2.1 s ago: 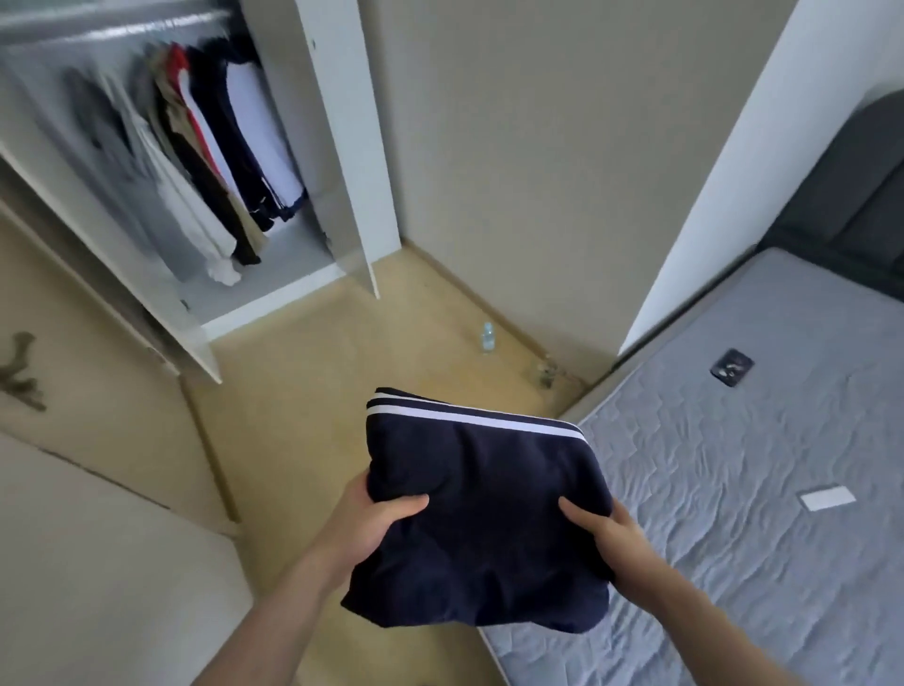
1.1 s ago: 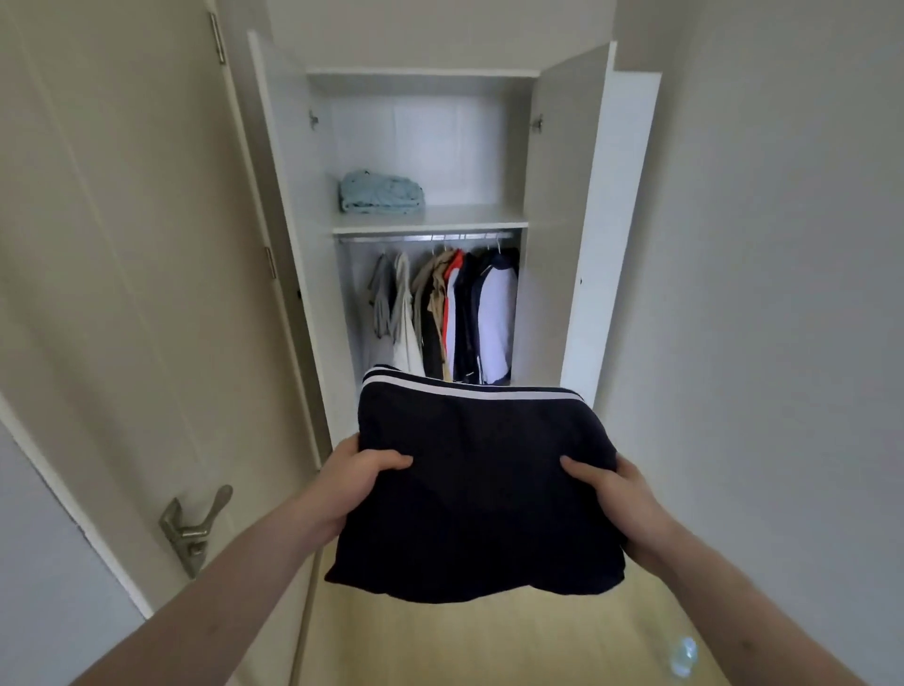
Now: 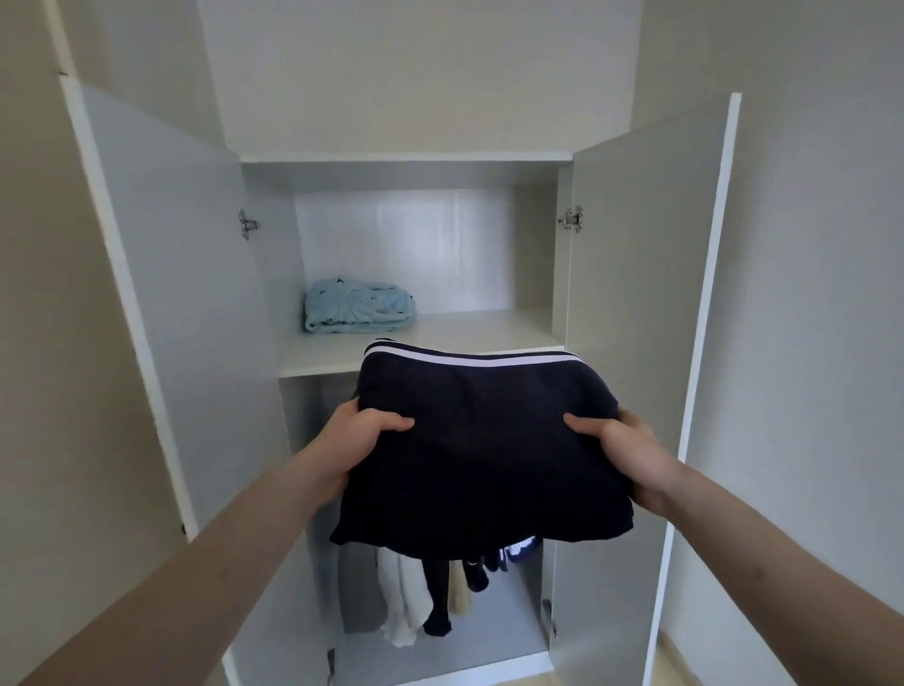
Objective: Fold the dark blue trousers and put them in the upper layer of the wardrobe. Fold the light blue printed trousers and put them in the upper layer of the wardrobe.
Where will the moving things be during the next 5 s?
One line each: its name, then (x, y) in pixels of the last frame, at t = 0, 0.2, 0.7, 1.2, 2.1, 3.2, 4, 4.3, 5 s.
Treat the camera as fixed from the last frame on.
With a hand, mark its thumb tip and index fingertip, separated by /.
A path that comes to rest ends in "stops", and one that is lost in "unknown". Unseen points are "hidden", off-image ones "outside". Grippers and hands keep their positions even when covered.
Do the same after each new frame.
dark blue trousers with white stripes: (484, 453) (486, 389) (460, 339) (447, 325) (462, 310) (453, 304) (441, 304) (441, 304) hidden
left hand: (411, 427)/(413, 407) (427, 376)/(424, 363) (421, 327)/(421, 330) (424, 305)/(413, 315) (458, 323)/(451, 317) (446, 316)/(435, 306) (449, 344)/(452, 335) (489, 373)/(499, 357) outside
right hand: (564, 418)/(570, 405) (547, 364)/(552, 354) (501, 325)/(502, 325) (485, 312)/(495, 309) (475, 317)/(480, 307) (462, 316)/(474, 299) (468, 341)/(483, 325) (513, 374)/(532, 345) unknown

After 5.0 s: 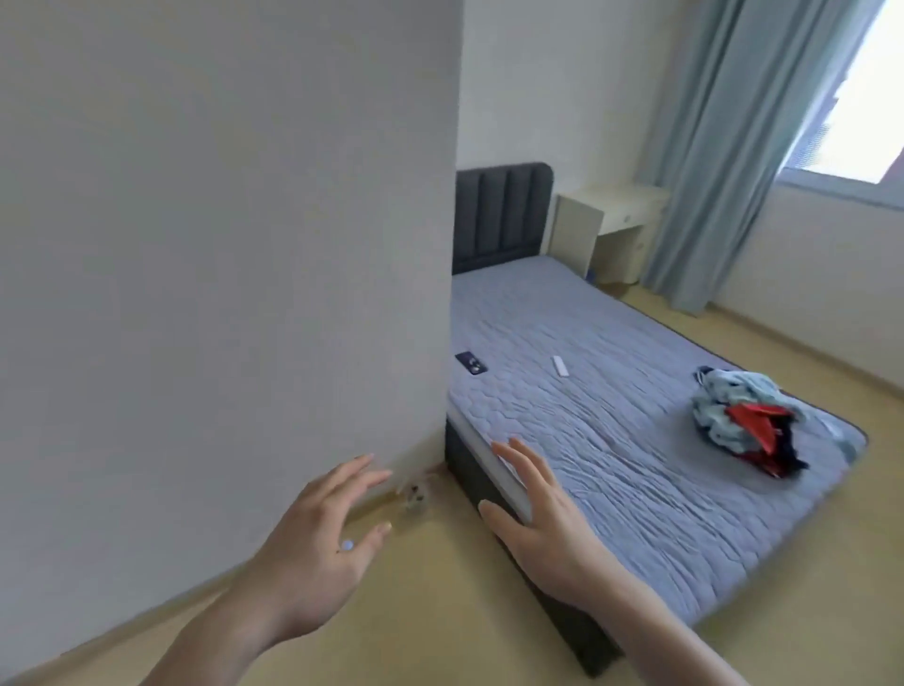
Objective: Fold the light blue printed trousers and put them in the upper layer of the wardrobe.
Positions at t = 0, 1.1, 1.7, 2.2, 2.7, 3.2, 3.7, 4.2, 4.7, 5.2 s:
light blue printed trousers: (734, 396) (734, 396) (734, 396) (734, 396) (734, 396) (753, 408) (768, 394) (815, 349) (754, 354) (760, 404)
left hand: (391, 519)/(398, 471) (848, 407)/(856, 392) (897, 387)/(894, 373) (861, 350)/(857, 342) (809, 355)/(799, 350) (775, 376)/(766, 372) (793, 379)/(784, 374) (850, 366)/(821, 353) (793, 329)/(790, 340) (825, 274)/(825, 281)
right hand: (481, 499)/(491, 439) outside outside outside (857, 373)/(846, 369) (785, 397)/(771, 395) (803, 352)/(803, 349) (901, 248)/outside (870, 260)/(878, 253) (843, 360)/(824, 361)

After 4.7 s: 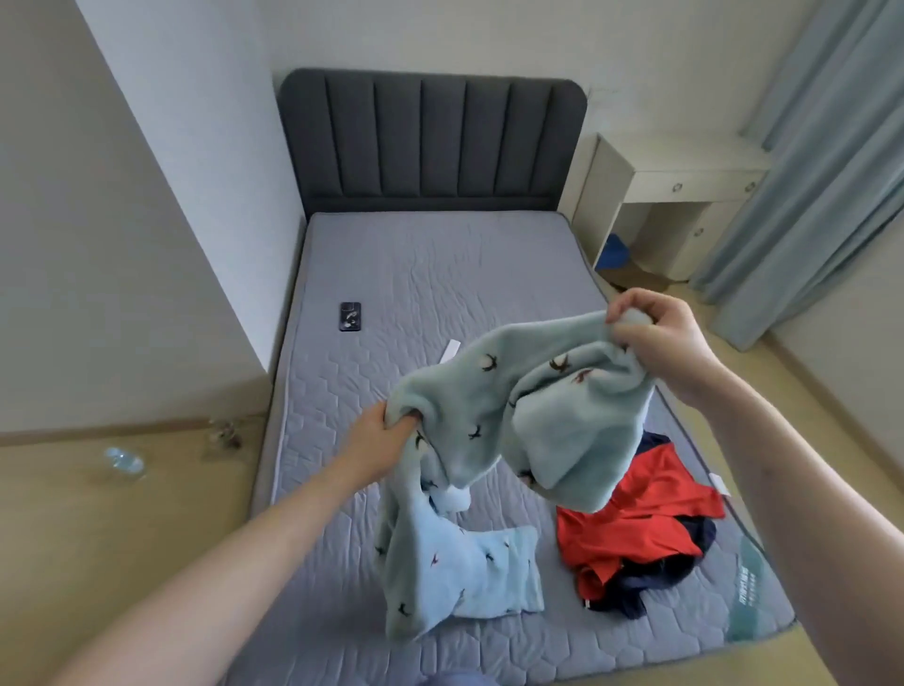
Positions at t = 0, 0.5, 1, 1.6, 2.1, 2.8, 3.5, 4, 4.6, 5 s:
light blue printed trousers: (473, 424) (375, 504) (438, 560) (390, 570) (394, 547) (443, 531) (420, 588) (411, 322) (405, 211) (416, 420)
left hand: (421, 413)/(415, 428) (425, 337)/(437, 350) (402, 649)/(394, 538) (383, 470)/(399, 490) (378, 517)/(352, 454) (311, 497)/(326, 488) (271, 561)/(269, 576) (264, 187)/(283, 182) (257, 119)/(270, 129) (330, 457)/(331, 460)
right hand: (618, 336)/(611, 325) (388, 504)/(387, 490) (418, 449)/(401, 461) (463, 559)/(470, 525) (451, 455)/(435, 465) (525, 452)/(519, 452) (541, 538)/(543, 557) (547, 210)/(533, 210) (550, 163)/(540, 176) (512, 435)/(509, 439)

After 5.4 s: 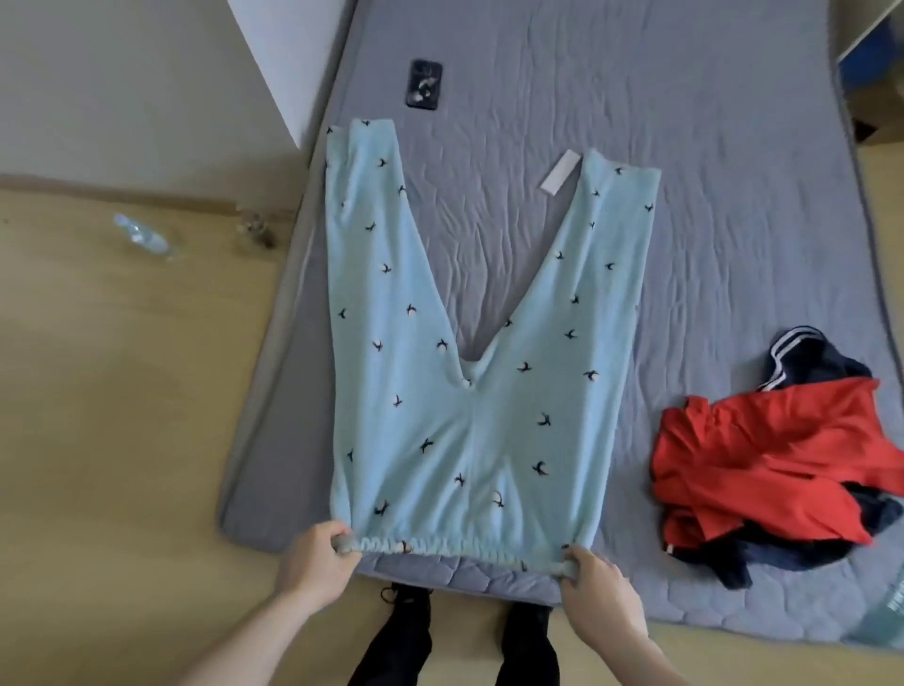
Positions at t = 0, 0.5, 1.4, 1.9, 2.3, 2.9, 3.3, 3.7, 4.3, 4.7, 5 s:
light blue printed trousers: (473, 403) (466, 422) (535, 396) (531, 401) (531, 386) (568, 367) (569, 360) (566, 341) (581, 299) (572, 322) (569, 321)
left hand: (351, 551)/(340, 562) (384, 530)/(366, 534) (551, 537)/(571, 481) (538, 545)/(553, 533) (479, 352)/(452, 343) (607, 295)/(605, 256) (515, 305)/(491, 283) unknown
right hand: (569, 578)/(559, 552) (533, 586)/(532, 562) (588, 546)/(577, 522) (568, 479)/(570, 467) (521, 425)/(527, 405) (588, 441)/(598, 439) (606, 424)/(610, 410) (589, 307)/(608, 272) (641, 197)/(634, 203) (618, 261)/(630, 272) (595, 316)/(604, 326)

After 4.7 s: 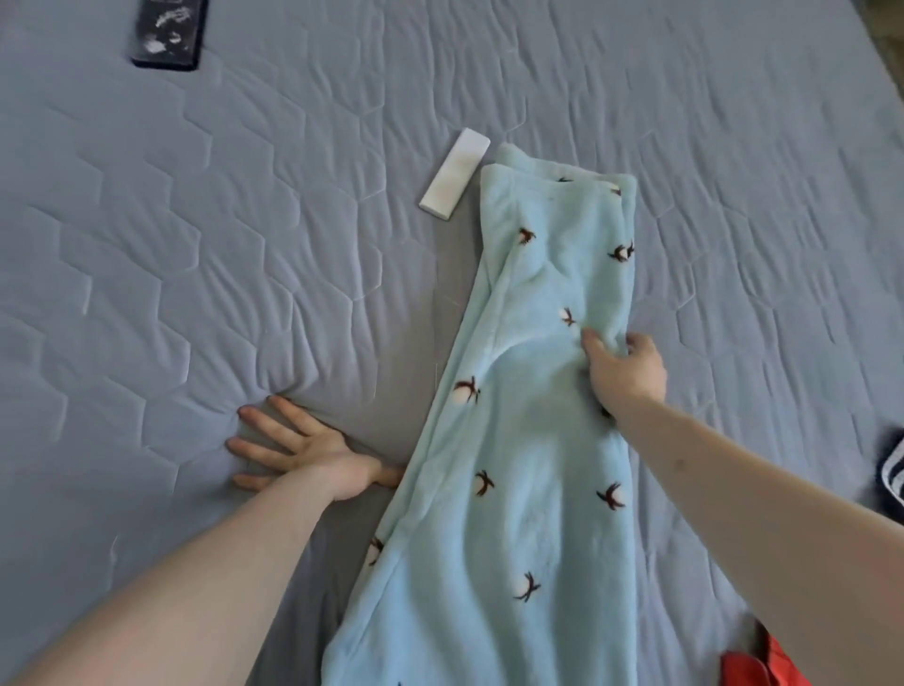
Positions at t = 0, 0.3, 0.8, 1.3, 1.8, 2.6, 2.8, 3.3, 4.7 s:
light blue printed trousers: (516, 453) (508, 478) (496, 567) (484, 681) outside outside outside (534, 589) outside
left hand: (420, 478)/(264, 405) (415, 478)/(260, 403) (398, 502)/(285, 435) outside outside outside outside/(395, 682) outside outside
right hand: (587, 328)/(609, 338) (559, 468)/(580, 476) outside outside outside outside outside outside outside

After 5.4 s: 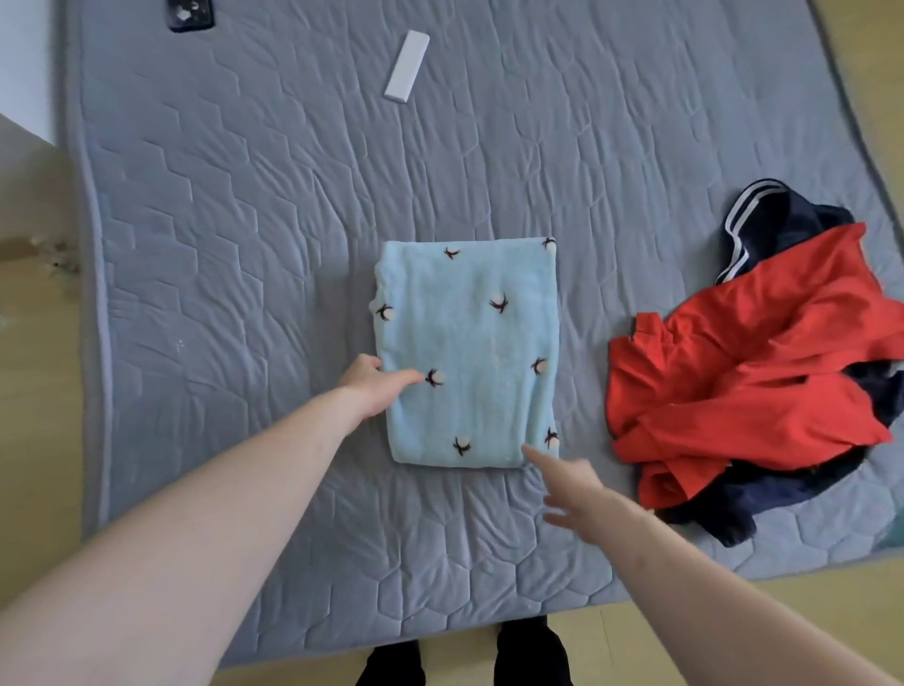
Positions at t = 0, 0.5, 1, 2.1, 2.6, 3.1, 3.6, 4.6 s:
light blue printed trousers: (469, 354) (481, 361) (530, 436) (523, 649) hidden hidden hidden hidden
left hand: (426, 372)/(399, 374) (494, 449)/(472, 449) (525, 398)/(500, 385) outside/(393, 642) unknown
right hand: (519, 447)/(547, 468) (535, 429)/(555, 427) (595, 447)/(617, 434) (662, 585)/(656, 510) unknown

